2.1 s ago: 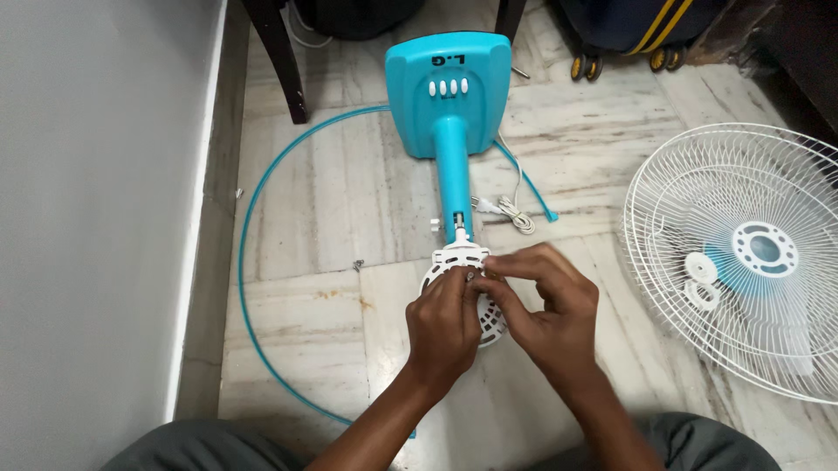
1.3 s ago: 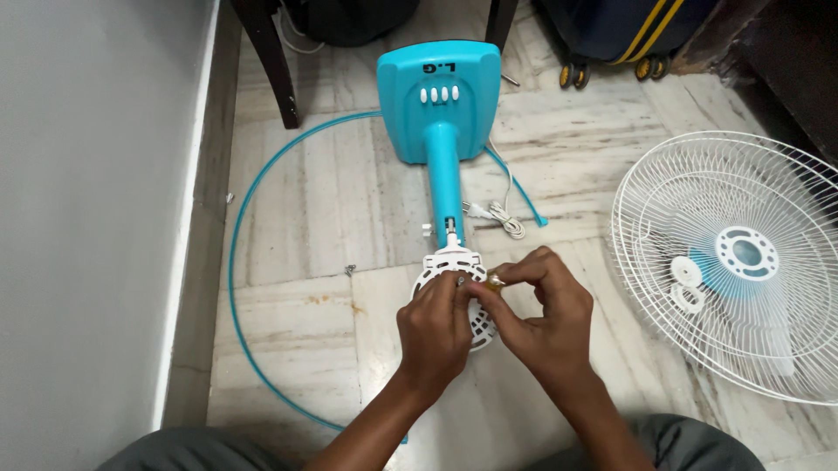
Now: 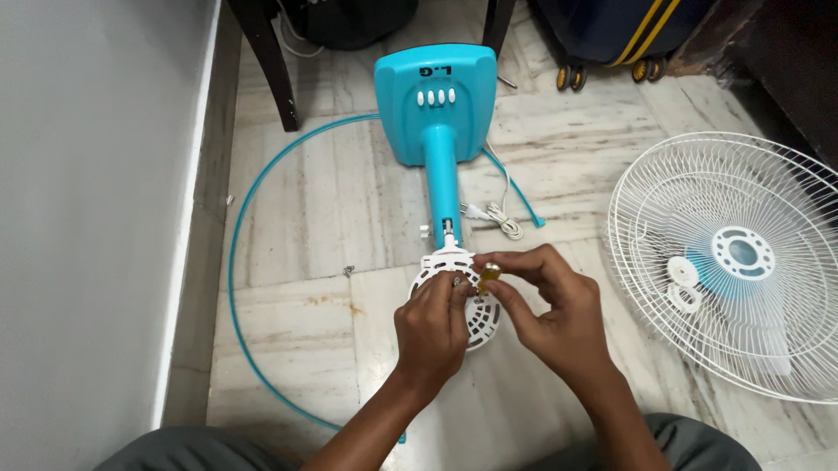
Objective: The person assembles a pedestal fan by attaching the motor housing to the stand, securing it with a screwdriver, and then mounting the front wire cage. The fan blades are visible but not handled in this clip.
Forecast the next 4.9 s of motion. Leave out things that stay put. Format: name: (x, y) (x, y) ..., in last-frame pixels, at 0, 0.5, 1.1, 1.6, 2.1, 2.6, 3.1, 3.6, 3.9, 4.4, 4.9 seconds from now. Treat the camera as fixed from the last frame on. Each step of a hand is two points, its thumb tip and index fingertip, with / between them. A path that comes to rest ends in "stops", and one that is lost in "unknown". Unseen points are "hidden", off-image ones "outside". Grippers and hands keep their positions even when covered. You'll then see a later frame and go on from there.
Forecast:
yellow-handled screwdriver: (487, 276) (489, 271) (488, 277) (477, 275) (481, 269) (493, 268) (488, 275) (490, 277) (491, 274) (497, 268) (519, 274)
right hand: (493, 285)/(497, 259) (485, 279)/(488, 251) (485, 291)/(492, 268) (483, 284)/(470, 254) (480, 282)/(482, 250) (481, 274)/(501, 257) (481, 283)/(482, 258) (499, 286)/(492, 255) (493, 286)/(489, 255) (497, 274)/(501, 238) (515, 268)/(534, 235)

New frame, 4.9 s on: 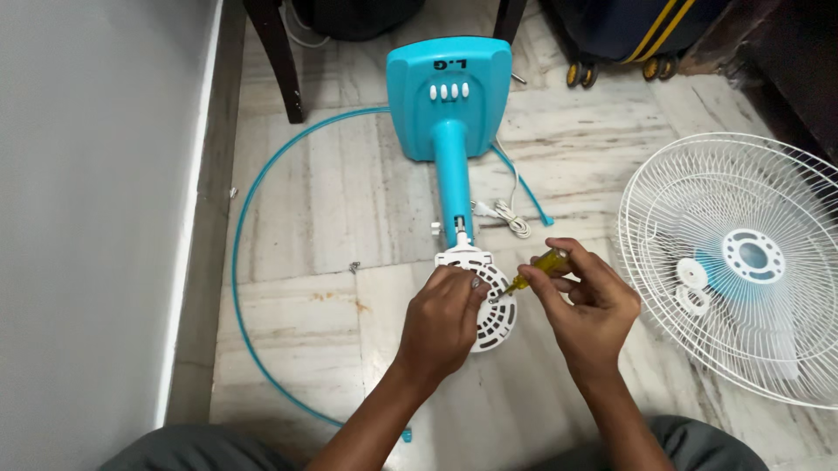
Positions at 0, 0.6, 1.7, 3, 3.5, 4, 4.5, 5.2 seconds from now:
left hand: (483, 286)/(479, 290) (483, 282)/(478, 286) (483, 284)/(481, 272) (478, 281)/(477, 283) (477, 295)/(477, 273) (469, 288)/(476, 280) (463, 281)/(475, 276) (462, 281)/(475, 275)
right hand: (528, 267)/(548, 235) (504, 260)/(533, 236) (518, 291)/(520, 283) (507, 270)/(512, 269) (521, 294)/(538, 294) (524, 291)/(537, 294) (521, 288)/(528, 290) (524, 287)/(522, 273)

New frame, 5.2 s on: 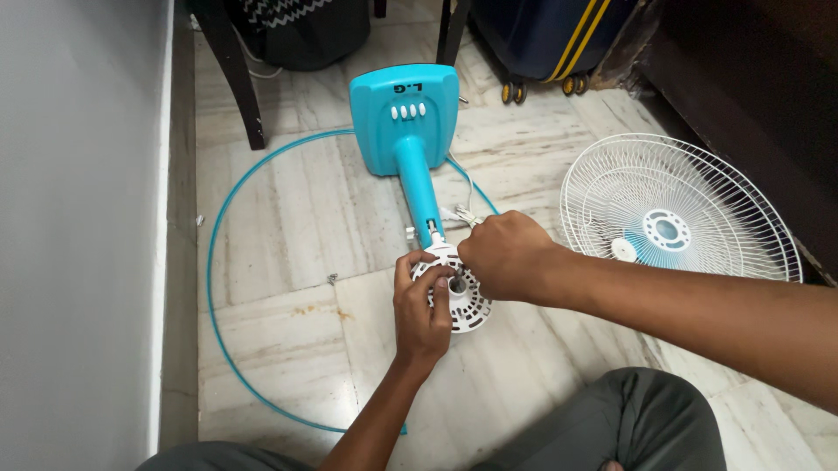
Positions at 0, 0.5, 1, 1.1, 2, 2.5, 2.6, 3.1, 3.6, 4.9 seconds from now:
yellow-handled screwdriver: hidden (506, 261) (511, 295) (507, 299) (496, 273) (498, 278) (496, 304) (527, 300) (503, 289) (520, 293)
turquoise fan stand with white motor housing: (422, 201) (424, 208) (432, 200) (432, 201) (438, 199) (435, 200) (435, 199) (436, 202) (433, 202) (428, 198)
left hand: (441, 278)/(450, 272) (445, 277)/(449, 262) (469, 319)/(408, 238) (472, 332)/(409, 238) (478, 328)/(425, 240) (478, 330)/(423, 243) (479, 331)/(422, 243) (448, 324)/(410, 251) (428, 284)/(430, 270) (340, 287)/(316, 277)
right hand: (494, 277)/(491, 266) (518, 267)/(528, 261) (486, 292)/(482, 278) (482, 290)/(479, 273) (494, 277)/(476, 269) (498, 280)/(481, 268) (499, 282)/(479, 274) (508, 291)/(505, 286) (482, 285)/(474, 277) (498, 284)/(491, 284)

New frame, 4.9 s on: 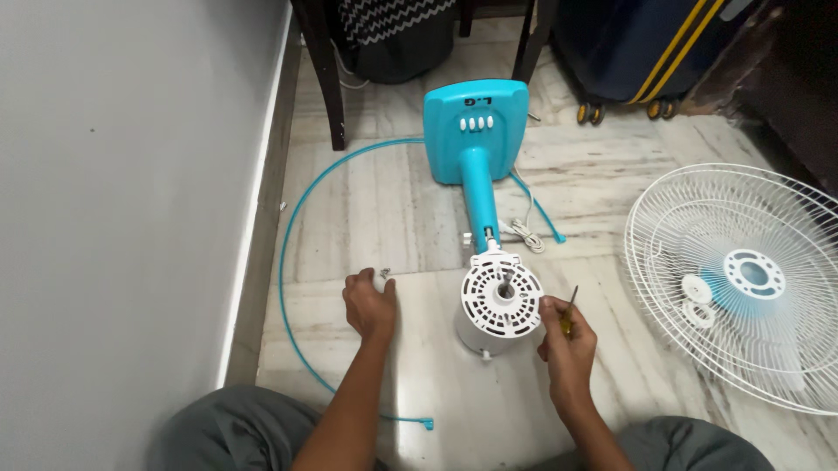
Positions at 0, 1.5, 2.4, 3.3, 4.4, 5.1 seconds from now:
yellow-handled screwdriver: (568, 317) (584, 348) (566, 325) (556, 328) (551, 319) (541, 277)
small metal screw: (385, 273) (534, 315) (542, 310) (555, 327) (530, 305) (516, 260)
left hand: (392, 284)/(372, 272) (533, 318)/(532, 313) (527, 291)/(532, 279) (527, 287)/(531, 296) (522, 360)/(479, 254) (531, 344)/(464, 261)
right hand: (545, 303)/(539, 303) (543, 324)/(544, 310) (549, 306)/(554, 301) (543, 311)/(546, 303) (537, 304)/(540, 297) (525, 255)/(521, 254)

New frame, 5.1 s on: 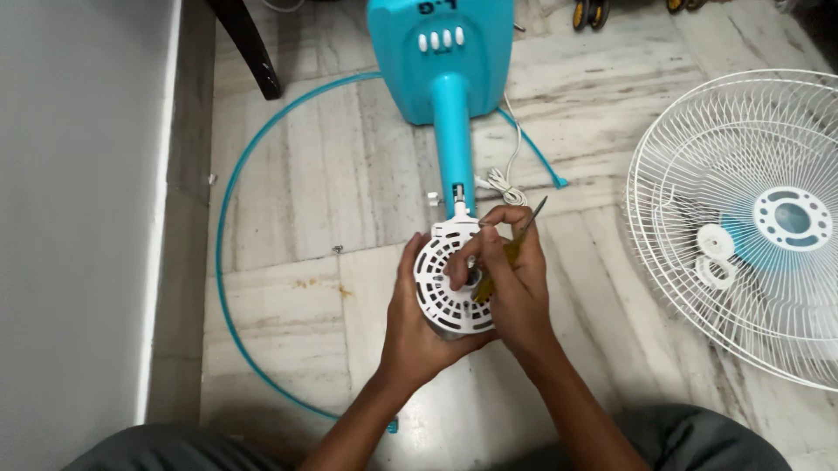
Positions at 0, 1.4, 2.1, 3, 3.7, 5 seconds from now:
yellow-handled screwdriver: (508, 255) (500, 260) (541, 245) (496, 314) (477, 313) (492, 296)
small metal screw: (483, 226) (475, 239) (507, 230) hidden hidden hidden
right hand: (488, 227)/(484, 225) (478, 240)/(472, 242) (508, 232)/(506, 223) (476, 318)/(478, 301) (485, 325)/(474, 303) (476, 310)/(483, 297)

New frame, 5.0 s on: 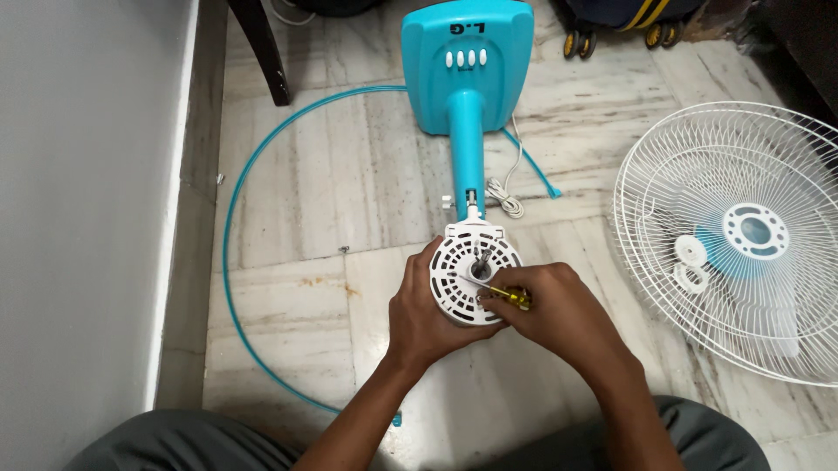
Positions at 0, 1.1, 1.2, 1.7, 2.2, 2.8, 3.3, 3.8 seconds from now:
yellow-handled screwdriver: (501, 293) (524, 296) (523, 294) (521, 295) (499, 286) hidden hidden hidden
right hand: (487, 306)/(492, 294) (528, 302)/(525, 292) (528, 304)/(523, 291) (524, 302)/(519, 293) (535, 296)/(521, 292) (517, 272)/(530, 278) (500, 272)/(492, 269) (515, 268)/(533, 276)

